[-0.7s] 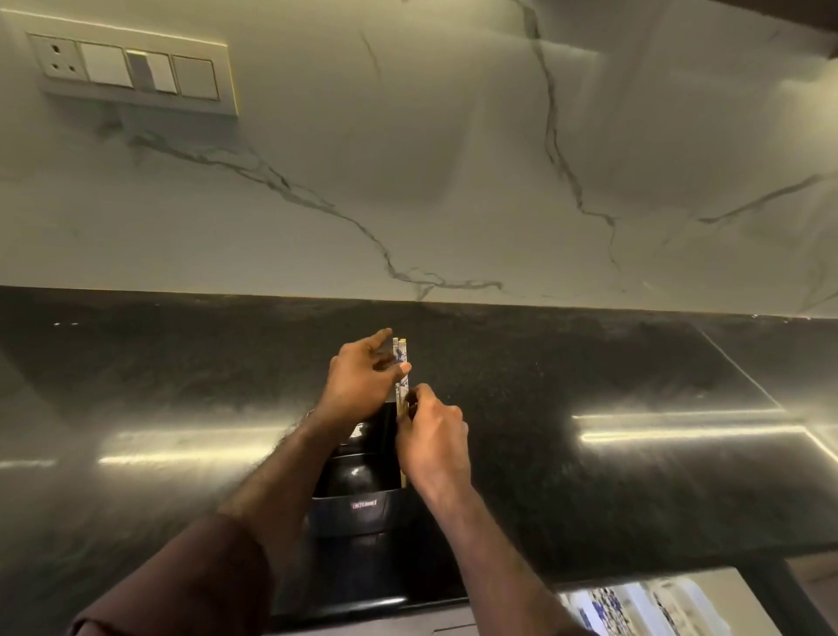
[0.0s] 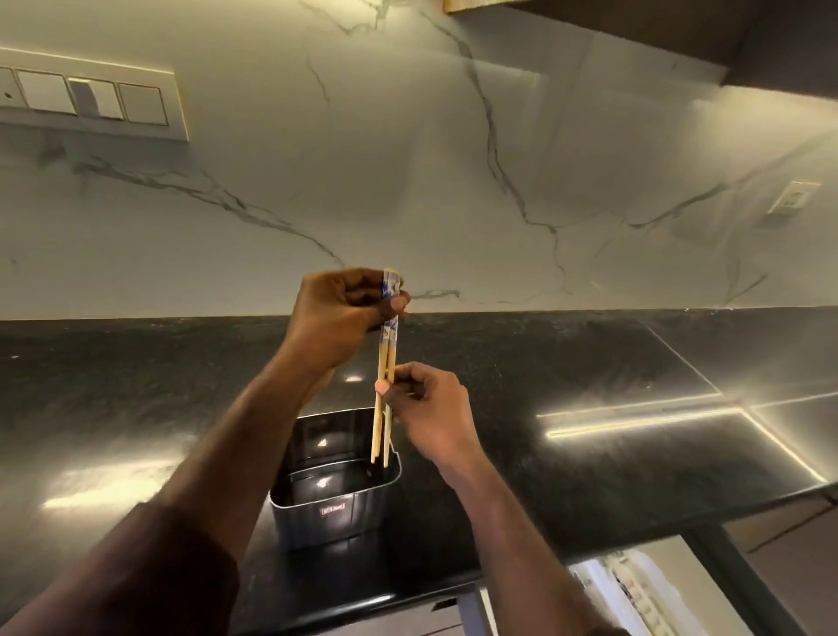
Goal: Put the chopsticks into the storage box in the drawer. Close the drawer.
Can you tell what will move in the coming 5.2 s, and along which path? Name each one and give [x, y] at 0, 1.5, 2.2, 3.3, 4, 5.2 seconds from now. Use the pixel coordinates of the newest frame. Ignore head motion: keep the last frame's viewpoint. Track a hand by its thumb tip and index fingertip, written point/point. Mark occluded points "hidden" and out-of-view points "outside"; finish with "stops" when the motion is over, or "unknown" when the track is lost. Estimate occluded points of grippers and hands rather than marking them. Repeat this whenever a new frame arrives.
wooden chopsticks with blue-patterned tops: [386, 367] outside outside hidden hidden hidden
kitchen drawer with black handle: [642, 593] [642, 593] [642, 593] [642, 593] [642, 593] outside
left hand: [404, 307]/[399, 283] [801, 578]/[792, 566] [689, 631]/[663, 604] outside/[670, 599] outside outside
right hand: [379, 381]/[377, 378] outside outside outside outside outside

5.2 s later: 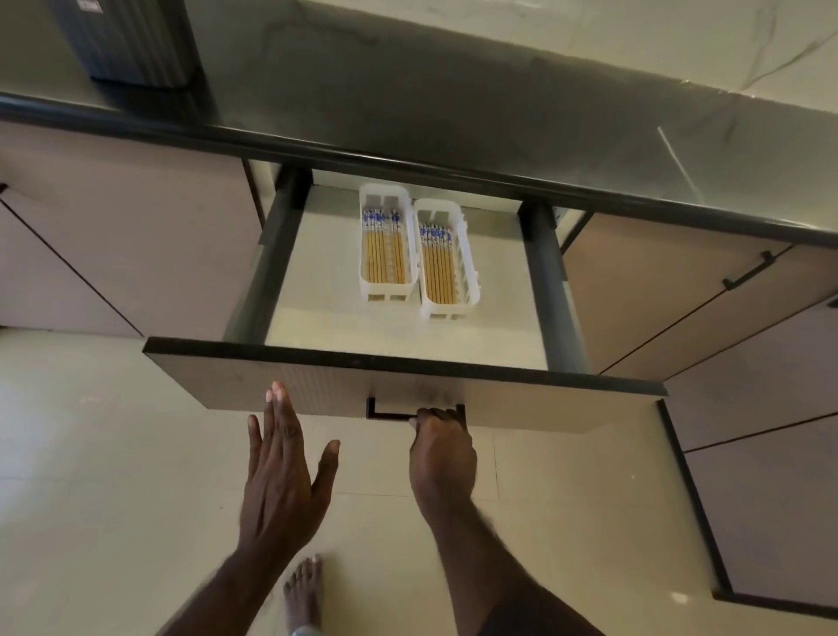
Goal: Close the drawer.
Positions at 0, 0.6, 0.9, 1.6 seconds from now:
kitchen drawer with black handle: [406, 321] [407, 267] [404, 257] [406, 256]
left hand: [337, 444]/[285, 388] [339, 281]/[306, 235] [344, 252]/[312, 209] [355, 225]/[322, 184]
right hand: [410, 431]/[416, 416] [417, 282]/[423, 285] [415, 250]/[423, 249] [418, 239]/[425, 227]

